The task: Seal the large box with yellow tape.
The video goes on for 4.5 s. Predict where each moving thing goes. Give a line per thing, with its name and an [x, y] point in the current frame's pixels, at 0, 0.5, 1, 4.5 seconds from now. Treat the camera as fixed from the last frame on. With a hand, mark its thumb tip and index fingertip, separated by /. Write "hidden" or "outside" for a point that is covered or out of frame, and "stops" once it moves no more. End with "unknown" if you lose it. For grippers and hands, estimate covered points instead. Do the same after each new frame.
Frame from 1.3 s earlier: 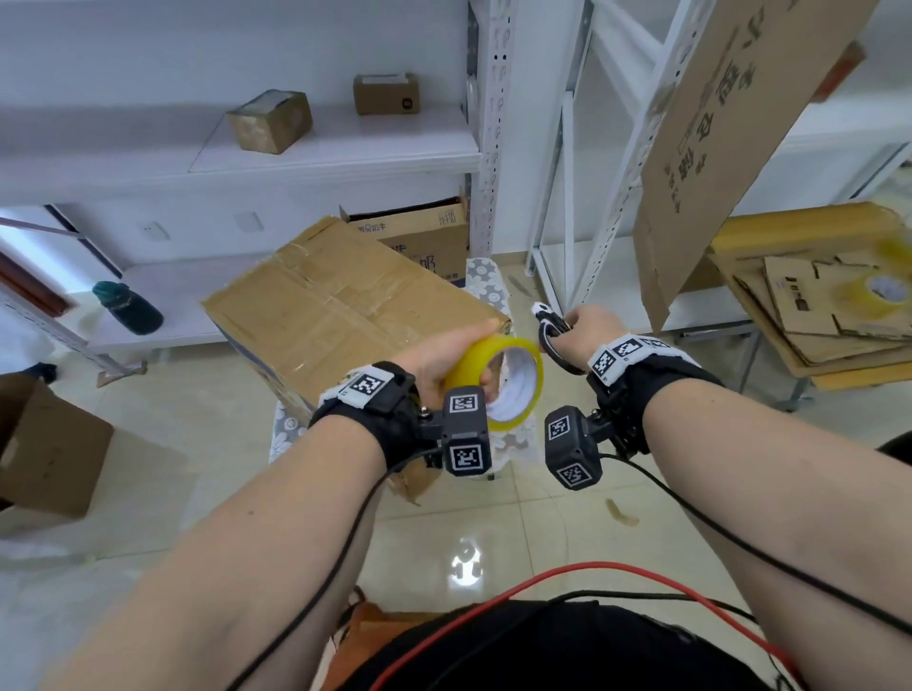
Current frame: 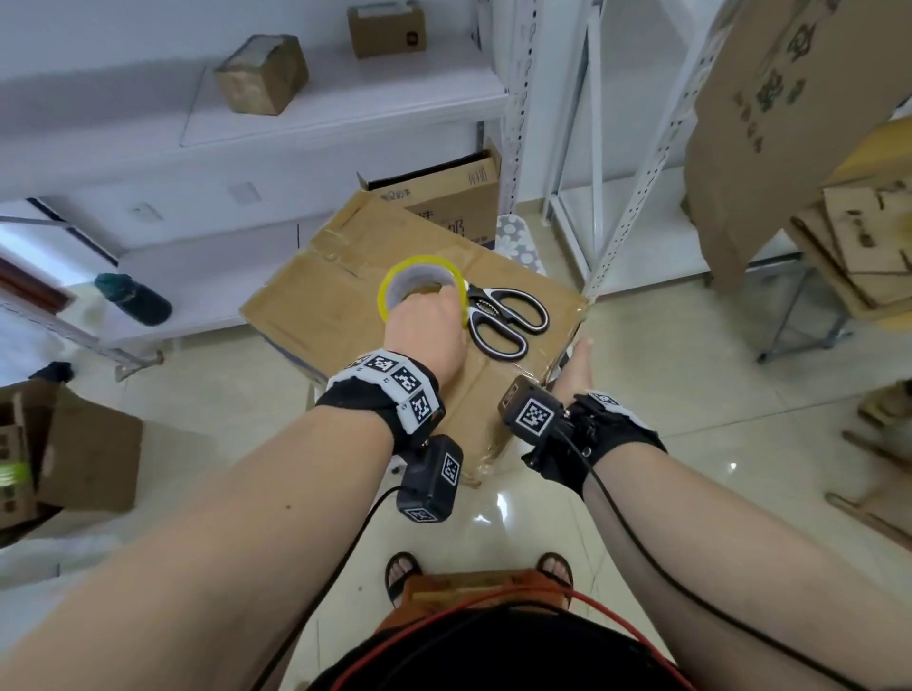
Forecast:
yellow tape roll: [422, 288] [423, 292] [421, 294] [345, 417]
black and white scissors: [497, 313] [497, 313] [497, 313] [519, 360]
large cardboard box: [406, 325] [406, 325] [406, 325] [404, 380]
left hand: [462, 319]/[447, 300] [465, 324]/[448, 312] [451, 329]/[449, 316] [397, 392]/[367, 403]
right hand: [583, 333]/[538, 345] [579, 347]/[545, 358] [608, 282]/[626, 296] [503, 362]/[508, 369]

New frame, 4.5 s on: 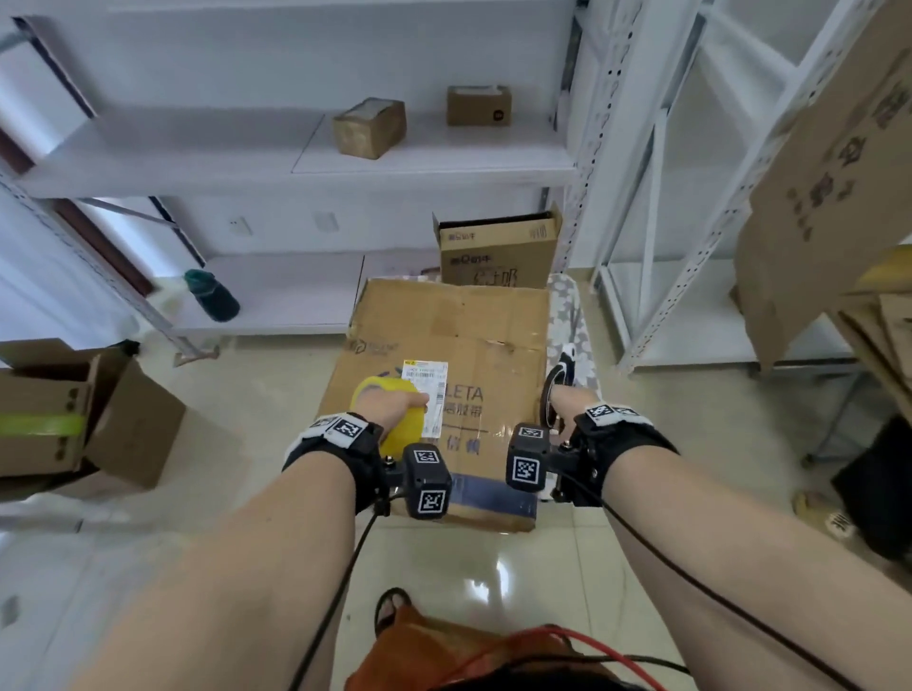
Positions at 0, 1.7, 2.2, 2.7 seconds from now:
yellow tape roll: [389, 410] [583, 407] [590, 426] hidden
black and white scissors: [557, 388] [630, 415] [612, 420] [604, 412]
left hand: [442, 393]/[409, 404] [584, 436]/[574, 428] [588, 415]/[580, 418] [585, 339]/[597, 337]
right hand: [541, 388]/[546, 393] [636, 433]/[642, 417] [616, 436]/[626, 424] [565, 426]/[559, 418]

